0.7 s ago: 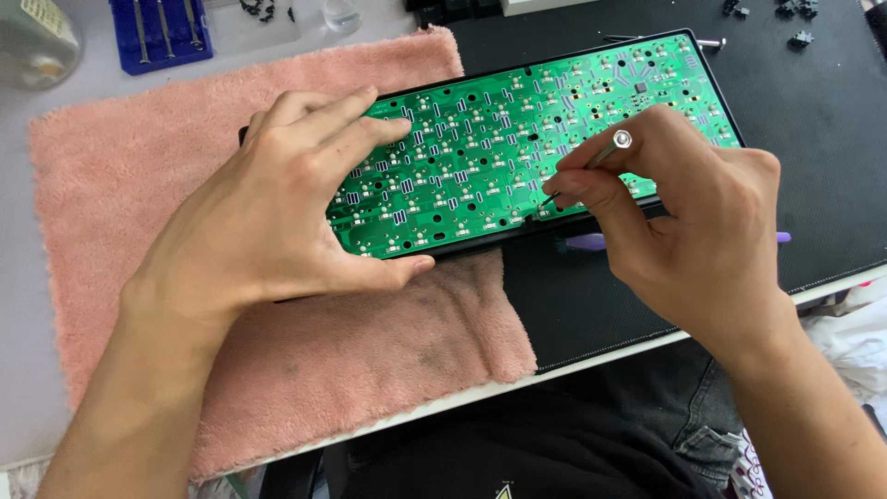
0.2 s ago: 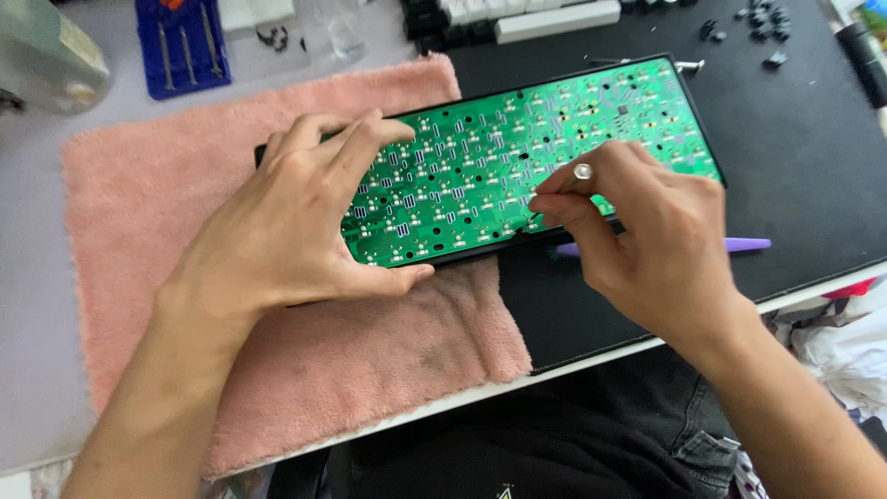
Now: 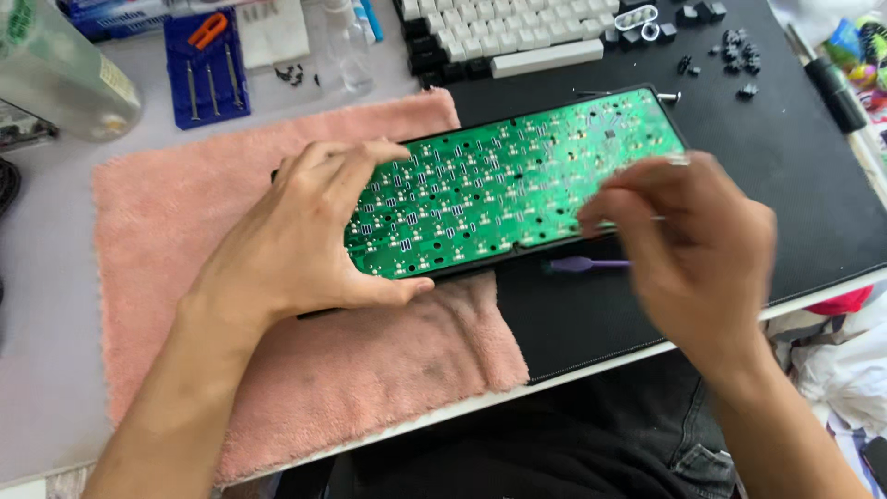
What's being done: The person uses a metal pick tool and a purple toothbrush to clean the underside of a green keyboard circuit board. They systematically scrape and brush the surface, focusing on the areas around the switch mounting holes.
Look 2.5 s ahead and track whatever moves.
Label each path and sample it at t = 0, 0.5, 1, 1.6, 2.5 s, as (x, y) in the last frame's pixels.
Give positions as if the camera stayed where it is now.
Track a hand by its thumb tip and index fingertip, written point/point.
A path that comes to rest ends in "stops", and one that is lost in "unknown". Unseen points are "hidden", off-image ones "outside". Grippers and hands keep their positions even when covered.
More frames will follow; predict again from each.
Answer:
thin metal pick tool: (642, 191) (551, 297) (553, 300) (550, 299) (546, 298)
purple toothbrush: (628, 263) (628, 263) (591, 244) (479, 292) (667, 246)
right hand: (612, 185)/(615, 193) (556, 313)/(552, 285) (606, 242)/(608, 241) (502, 303)/(494, 301) (545, 313)/(547, 300)

